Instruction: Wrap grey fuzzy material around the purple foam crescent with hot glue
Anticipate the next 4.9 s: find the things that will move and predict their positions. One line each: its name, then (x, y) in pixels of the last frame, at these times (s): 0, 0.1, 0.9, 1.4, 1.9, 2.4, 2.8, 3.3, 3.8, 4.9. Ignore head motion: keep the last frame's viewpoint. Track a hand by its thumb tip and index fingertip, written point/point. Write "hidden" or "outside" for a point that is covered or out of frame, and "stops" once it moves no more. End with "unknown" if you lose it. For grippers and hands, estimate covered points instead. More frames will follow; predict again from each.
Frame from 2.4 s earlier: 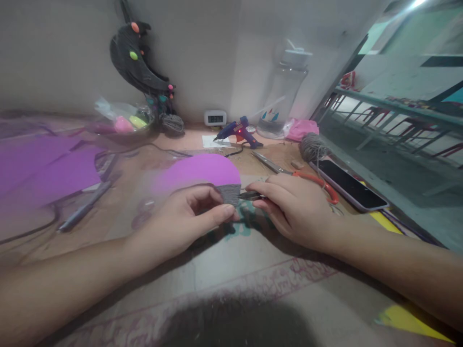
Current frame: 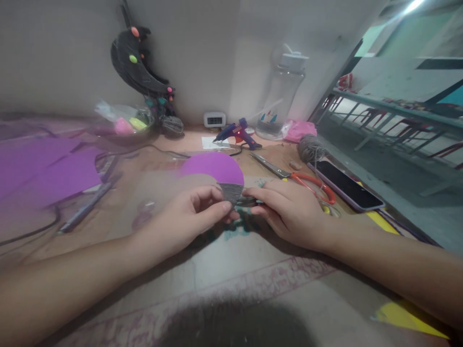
purple foam crescent partly wrapped in grey yarn: (226, 173) (226, 172) (222, 170) (220, 173) (223, 170) (221, 172) (220, 173) (224, 171) (239, 179) (229, 175)
small metal thread snips: (250, 201) (250, 201) (250, 199) (251, 199) (249, 201) (248, 201) (249, 200) (251, 200) (275, 189) (254, 203)
left hand: (234, 204)/(228, 214) (235, 205)/(228, 215) (236, 201)/(228, 212) (235, 205)/(226, 216) (235, 201)/(226, 213) (235, 204)/(226, 216) (236, 204)/(226, 216) (233, 202)/(227, 214) (239, 215)/(231, 227) (232, 201)/(227, 226)
right hand: (252, 208)/(246, 198) (251, 207)/(246, 197) (253, 206)/(245, 195) (252, 206)/(245, 196) (252, 209)/(245, 198) (251, 209)/(244, 197) (249, 209)/(244, 200) (254, 208)/(245, 198) (250, 195)/(257, 205) (255, 213)/(248, 197)

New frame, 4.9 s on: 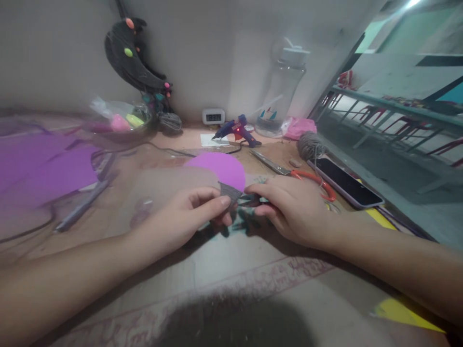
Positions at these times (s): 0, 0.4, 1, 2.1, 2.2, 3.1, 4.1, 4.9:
purple foam crescent partly wrapped in grey yarn: (229, 173) (229, 172) (228, 173) (225, 173) (222, 174) (219, 175) (224, 173) (217, 175)
left hand: (232, 199)/(227, 224) (232, 200)/(229, 223) (231, 200)/(228, 222) (235, 202)/(231, 215) (235, 203)/(230, 216) (234, 207)/(227, 221) (232, 203)/(231, 217) (233, 208)/(231, 220)
right hand: (255, 210)/(248, 194) (255, 202)/(250, 191) (256, 200)/(249, 192) (253, 204)/(249, 194) (254, 205)/(248, 194) (254, 205)/(249, 195) (254, 211)/(246, 194) (255, 207)/(246, 195)

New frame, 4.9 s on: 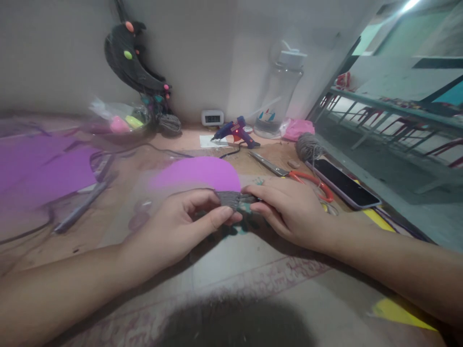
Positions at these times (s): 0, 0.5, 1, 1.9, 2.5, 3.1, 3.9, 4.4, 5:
purple foam crescent partly wrapped in grey yarn: (216, 176) (217, 177) (221, 175) (218, 178) (216, 178) (224, 174) (226, 178) (224, 180) (224, 172)
small metal thread snips: (250, 200) (250, 200) (250, 202) (249, 200) (248, 199) (259, 197) (248, 202) (248, 202) (253, 202)
left hand: (232, 209)/(229, 220) (233, 212)/(231, 223) (234, 206)/(231, 217) (233, 208)/(227, 222) (234, 207)/(228, 220) (233, 200)/(233, 218) (233, 206)/(226, 226) (233, 209)/(227, 227) (228, 196)/(230, 217)
right hand: (252, 208)/(244, 195) (252, 209)/(245, 197) (253, 211)/(242, 198) (250, 208)/(244, 197) (249, 209)/(242, 197) (254, 208)/(254, 196) (247, 211)/(245, 199) stops

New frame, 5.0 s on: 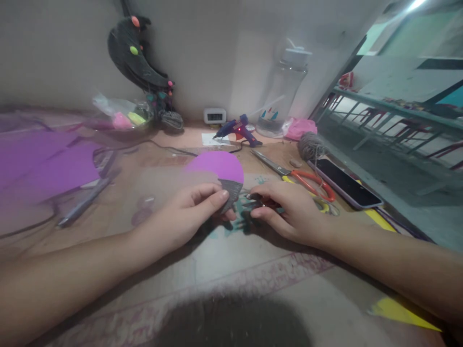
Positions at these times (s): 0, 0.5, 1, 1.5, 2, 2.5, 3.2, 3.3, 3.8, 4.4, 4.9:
purple foam crescent partly wrapped in grey yarn: (227, 170) (239, 177) (243, 175) (241, 176) (235, 174) (228, 172) (225, 173) (224, 173) (229, 168) (226, 170) (231, 168)
small metal thread snips: (256, 200) (272, 189) (272, 180) (266, 182) (265, 179) (252, 202) stops
left hand: (231, 193)/(232, 215) (240, 213)/(235, 226) (240, 214)/(242, 218) (240, 218)/(241, 218) (240, 212)/(233, 227) (233, 209)/(228, 221) (233, 207)/(228, 218) (234, 208)/(228, 219) (233, 198)/(229, 216) stops
right hand: (251, 212)/(247, 200) (252, 194)/(261, 205) (255, 188)/(262, 195) (253, 191)/(262, 199) (265, 179)/(260, 191) (249, 212)/(248, 199) (249, 209)/(245, 201) (249, 208)/(247, 202) (252, 213)/(248, 203) (250, 209)/(248, 201) (252, 206)/(248, 203)

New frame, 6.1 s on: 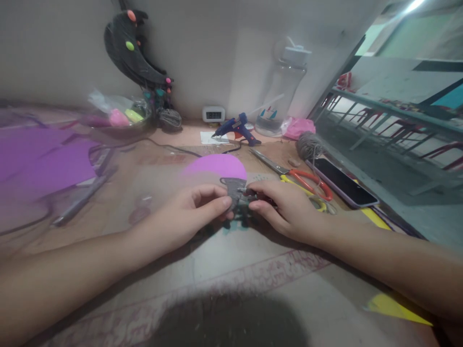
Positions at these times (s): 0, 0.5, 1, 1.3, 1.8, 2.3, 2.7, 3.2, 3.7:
purple foam crescent partly wrapped in grey yarn: (228, 169) (227, 171) (233, 176) (236, 172) (236, 171) (256, 174) (238, 231) stops
small metal thread snips: (251, 196) (249, 200) (258, 189) (261, 186) (259, 186) (284, 184) (283, 224) (277, 211) (280, 203)
left hand: (233, 199)/(231, 214) (236, 212)/(239, 209) (237, 216)/(236, 219) (238, 215)/(239, 217) (237, 214)/(234, 221) (235, 201)/(237, 204) (228, 192)/(230, 180) (220, 183)/(225, 213) (232, 195)/(227, 212)
right hand: (249, 205)/(245, 198) (249, 208)/(245, 196) (244, 201)/(250, 206) (246, 196)/(251, 200) (247, 195)/(247, 198) (259, 189)/(258, 193) (256, 220)/(246, 222) (254, 213)/(245, 214) (258, 200)/(253, 199)

